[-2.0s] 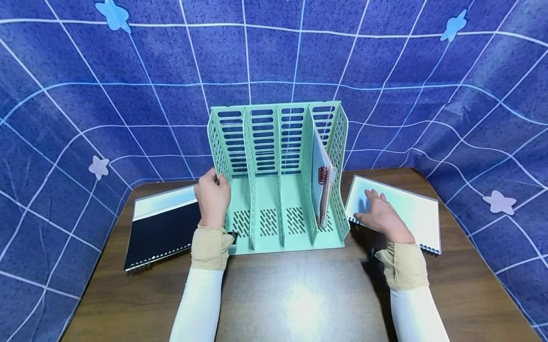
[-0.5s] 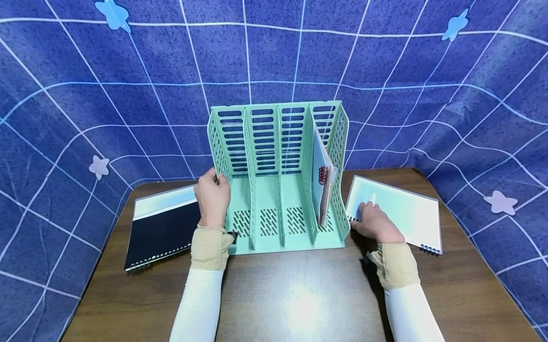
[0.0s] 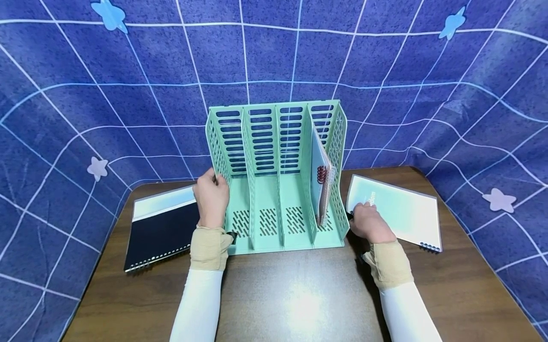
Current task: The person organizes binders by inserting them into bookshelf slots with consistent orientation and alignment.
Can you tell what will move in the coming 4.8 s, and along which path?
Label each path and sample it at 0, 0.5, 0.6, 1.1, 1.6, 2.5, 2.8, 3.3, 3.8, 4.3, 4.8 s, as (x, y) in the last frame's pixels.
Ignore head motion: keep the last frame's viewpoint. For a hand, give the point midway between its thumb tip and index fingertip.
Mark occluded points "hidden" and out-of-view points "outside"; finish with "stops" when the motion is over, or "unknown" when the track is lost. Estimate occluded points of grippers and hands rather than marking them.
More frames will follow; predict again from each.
frosted binder with black rings: (395, 211) (395, 210) (396, 210) (402, 207) (417, 207) (390, 183) (390, 183) (383, 182) (394, 169) (406, 166) (408, 165)
right hand: (351, 219) (355, 218) (356, 216) (366, 208) (379, 200) (398, 182) (402, 180) (408, 181) (429, 184) (443, 186) (449, 188)

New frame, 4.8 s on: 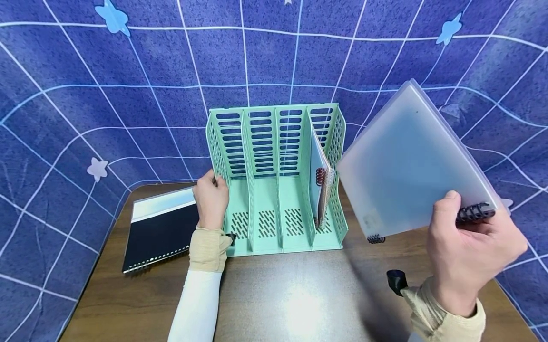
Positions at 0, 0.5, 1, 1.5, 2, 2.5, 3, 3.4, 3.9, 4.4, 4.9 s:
frosted binder with black rings: (406, 167) (383, 162) (358, 159) (345, 163) (338, 167) (335, 167) (332, 168) (330, 167) stops
right hand: (446, 190) (414, 181) (379, 172) (356, 166) (345, 168) (341, 166) (333, 163) (331, 164) (328, 166) (328, 166) (339, 162)

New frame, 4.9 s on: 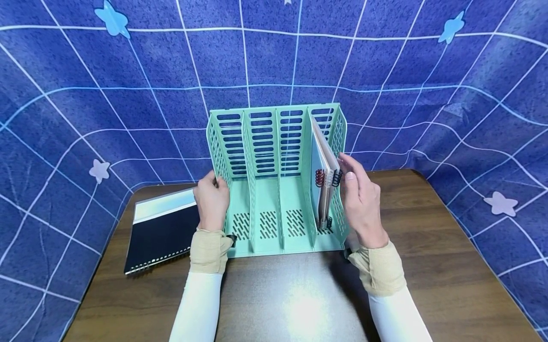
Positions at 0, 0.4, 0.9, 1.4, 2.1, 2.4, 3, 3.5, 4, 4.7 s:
left hand: (217, 179) (216, 180) (217, 179) (217, 178) (216, 179) (218, 174) (200, 163) (195, 187) (190, 212) (206, 233)
right hand: (340, 163) (358, 164) (337, 177) (332, 183) (329, 186) stops

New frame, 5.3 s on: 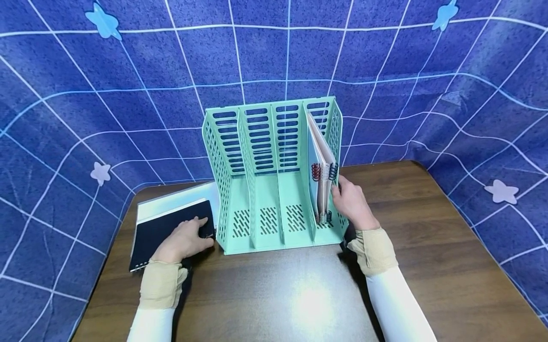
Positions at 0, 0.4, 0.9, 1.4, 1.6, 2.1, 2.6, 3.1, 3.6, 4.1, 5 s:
black spiral notebook: (173, 233) (170, 233) (164, 228) (171, 206) (168, 200) (164, 203) (161, 199) (160, 201) (185, 197) (227, 187) (292, 178)
left hand: (203, 230) (197, 232) (186, 221) (168, 206) (159, 199) (142, 191) (126, 189) (109, 199) (130, 190) (170, 174) (238, 154)

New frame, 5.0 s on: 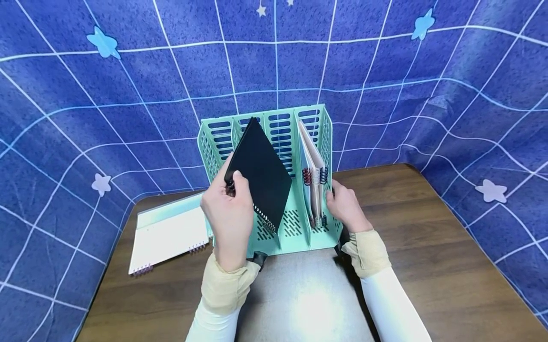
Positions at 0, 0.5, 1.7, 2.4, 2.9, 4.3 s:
black spiral notebook: (259, 175) (272, 176) (277, 176) (277, 173) (277, 171) (279, 176)
left hand: (229, 160) (247, 161) (261, 168) (262, 163) (262, 162) (174, 193)

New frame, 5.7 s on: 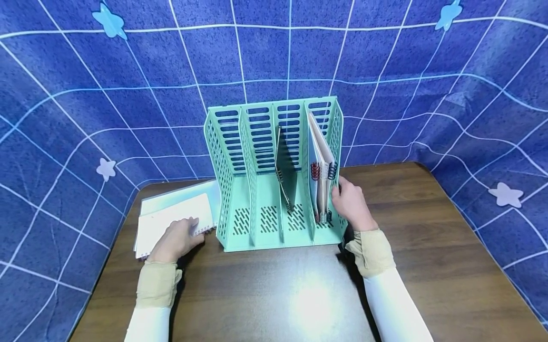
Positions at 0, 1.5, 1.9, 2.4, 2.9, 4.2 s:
pale pink binder with purple rings: (174, 221) (171, 211) (161, 200) (163, 203) (158, 199) (253, 201)
left hand: (195, 232) (169, 212) (151, 205) (132, 201) (120, 213) (214, 204)

